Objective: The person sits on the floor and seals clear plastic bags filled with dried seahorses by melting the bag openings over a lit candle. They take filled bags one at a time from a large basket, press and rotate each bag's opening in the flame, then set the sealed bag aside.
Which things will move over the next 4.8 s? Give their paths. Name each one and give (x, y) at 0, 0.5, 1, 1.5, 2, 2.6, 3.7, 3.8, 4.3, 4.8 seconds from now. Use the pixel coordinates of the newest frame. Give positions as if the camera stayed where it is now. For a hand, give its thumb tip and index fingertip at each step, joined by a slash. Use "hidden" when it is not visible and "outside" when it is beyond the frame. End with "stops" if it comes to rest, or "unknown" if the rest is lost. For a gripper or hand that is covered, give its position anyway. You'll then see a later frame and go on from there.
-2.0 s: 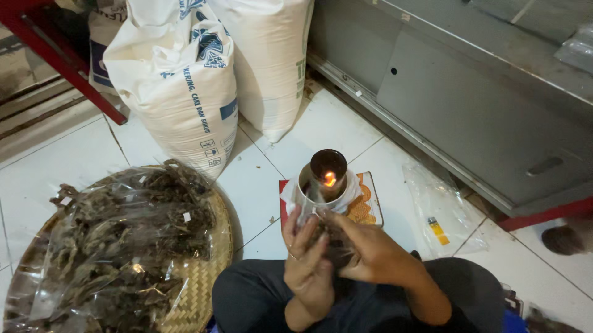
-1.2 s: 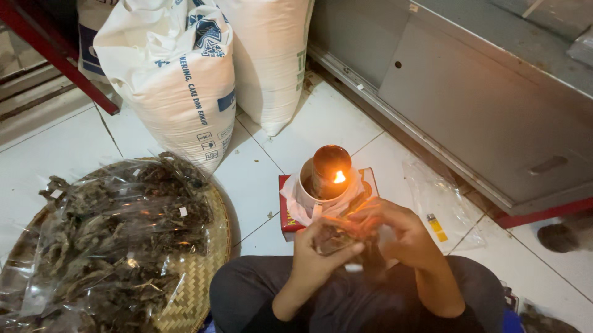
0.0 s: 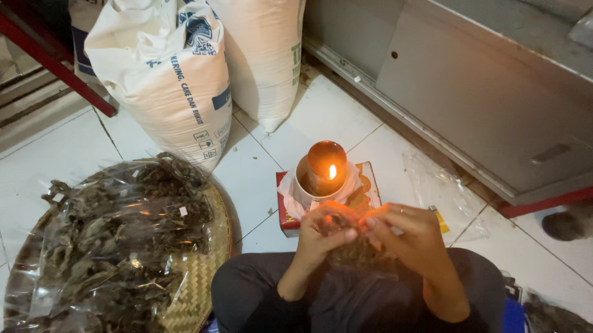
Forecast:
clear plastic bag of dried seahorses: (357, 248) (359, 239) (369, 238) (346, 242) (361, 243) (350, 248) (346, 239) (346, 239) (343, 233) (342, 229)
left hand: (355, 234)/(352, 219) (337, 218)/(338, 217) (344, 219)/(345, 214) (309, 226)/(317, 219) (345, 233)/(322, 185) (316, 210)/(327, 215) (336, 204)/(334, 198) (334, 202)/(333, 197) (328, 191)/(326, 189) (327, 186)/(325, 183)
right hand: (373, 222)/(371, 220) (380, 212)/(373, 214) (400, 197)/(388, 204) (385, 217)/(378, 211) (393, 208)/(383, 203) (385, 201)/(373, 199) (352, 202)/(351, 190) (347, 201)/(347, 192) (345, 191)/(347, 190) (342, 185)/(347, 185)

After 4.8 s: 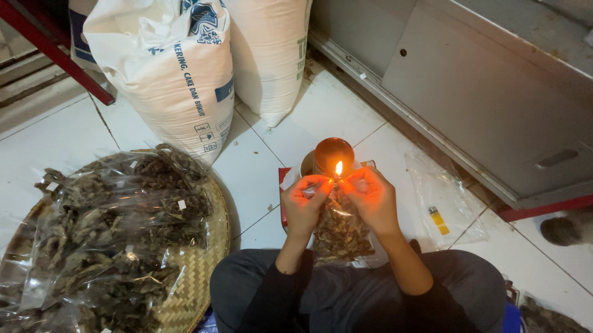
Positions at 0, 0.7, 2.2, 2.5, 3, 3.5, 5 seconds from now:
clear plastic bag of dried seahorses: (342, 228) (339, 222) (333, 221) (332, 221) (329, 222) (321, 222) (325, 225)
left hand: (328, 183)/(326, 181) (326, 188)/(325, 184) (319, 197)/(319, 193) (316, 199)/(317, 196) (310, 204)/(311, 203) (298, 205)/(301, 202) (296, 197)/(300, 196)
right hand: (344, 183)/(348, 183) (348, 185)/(355, 179) (343, 186)/(337, 186) (343, 185)/(337, 188) (342, 186)/(334, 191) (339, 186)/(326, 197) (342, 184)/(331, 199)

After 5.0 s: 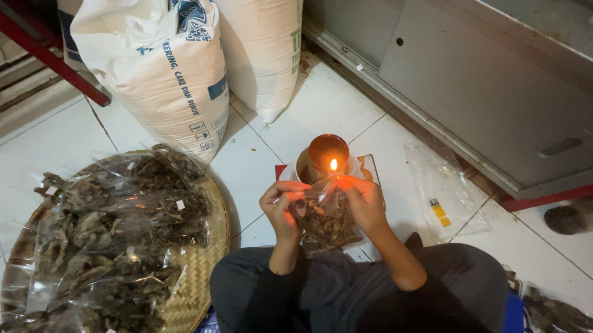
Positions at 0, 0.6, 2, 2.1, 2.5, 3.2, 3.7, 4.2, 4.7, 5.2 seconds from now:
clear plastic bag of dried seahorses: (325, 220) (341, 219) (347, 231) (355, 219) (356, 207) (358, 206) stops
left hand: (295, 194)/(298, 192) (310, 189)/(316, 188) (324, 202)/(325, 199) (329, 196)/(328, 194) (332, 185)/(331, 185) stops
right hand: (341, 179)/(330, 194) (358, 176)/(349, 178) (363, 198)/(360, 197) (367, 190)/(364, 191) (367, 178)/(364, 182) (371, 172)/(368, 174) (378, 170)/(375, 173) (382, 169)/(379, 175) (388, 168)/(384, 175) (391, 167)/(387, 173)

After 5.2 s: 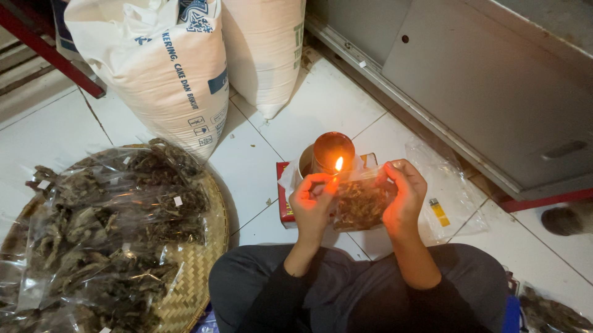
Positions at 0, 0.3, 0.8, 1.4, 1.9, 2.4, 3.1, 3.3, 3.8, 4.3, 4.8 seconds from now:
clear plastic bag of dried seahorses: (359, 201) (360, 201) (361, 200) (359, 201) (360, 201) (358, 202) (373, 225) (378, 256) (557, 208) hidden hidden
left hand: (333, 182)/(331, 181) (334, 183)/(331, 181) (336, 184)/(335, 182) (337, 183)/(337, 182) (339, 184)/(341, 182) (333, 184)/(335, 182) (365, 221)/(362, 215) (356, 237)/(351, 233) (138, 189)/(107, 213) (123, 212)/(123, 216) (144, 193)/(125, 198)
right hand: (391, 166)/(387, 171) (395, 166)/(391, 172) (398, 167)/(394, 174) (402, 167)/(397, 174) (403, 167)/(399, 175) (400, 168)/(396, 177) (375, 211)/(375, 203) (406, 241)/(412, 237) (562, 270)/(548, 268) outside/(577, 282) (586, 235)/(551, 231)

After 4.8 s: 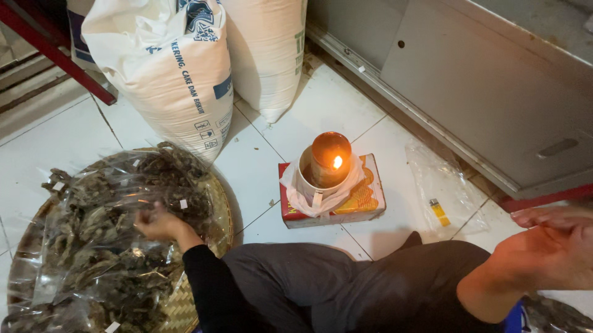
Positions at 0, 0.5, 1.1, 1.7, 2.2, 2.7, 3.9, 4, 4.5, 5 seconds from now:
clear plastic bag of dried seahorses: (170, 198) (172, 201) (320, 236) (351, 229) (365, 268) (351, 258) (352, 243) (350, 237) (350, 232) (348, 223)
left hand: (152, 195)/(134, 200) (147, 196)/(143, 196) (295, 227)/(282, 234) (358, 249)/(331, 189) (368, 250)/(386, 251) (332, 216)/(401, 227) (312, 206)/(327, 209) (307, 201)/(322, 206) (335, 194)/(333, 190) (337, 190)/(333, 185)
right hand: (585, 233)/(550, 230) (552, 203)/(529, 212) (342, 253)/(349, 198) (377, 216)/(378, 213) (394, 226)/(352, 212) (409, 227)/(391, 230) (392, 200)/(383, 199) (389, 199)/(379, 197) (380, 196)/(368, 193) (374, 186)/(367, 176)

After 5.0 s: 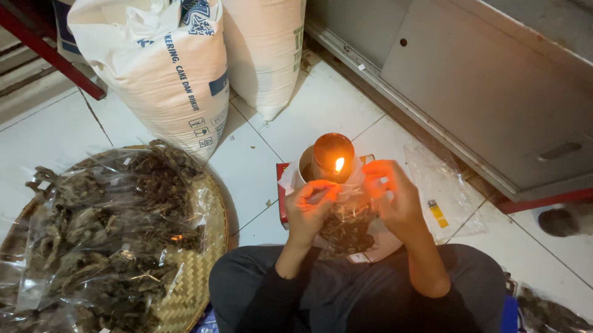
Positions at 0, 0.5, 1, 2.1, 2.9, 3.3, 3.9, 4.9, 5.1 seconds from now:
clear plastic bag of dried seahorses: (347, 225) (341, 222) (342, 219) (336, 216) (332, 214) (331, 213) (327, 213) (322, 212) (322, 212)
left hand: (335, 190)/(331, 185) (332, 186)/(326, 182) (331, 184)/(327, 180) (325, 187)/(321, 185) (317, 193)/(315, 190) (317, 192)/(314, 192) (311, 195)/(308, 195) (299, 194)/(297, 196) (299, 193)/(297, 195)
right hand: (373, 186)/(366, 176) (350, 186)/(349, 178) (350, 181)/(353, 178) (345, 182)/(349, 175) (341, 182)/(346, 177) (341, 181)/(346, 176) (338, 180)/(342, 177) (335, 180)/(336, 178) (335, 180)/(335, 178)

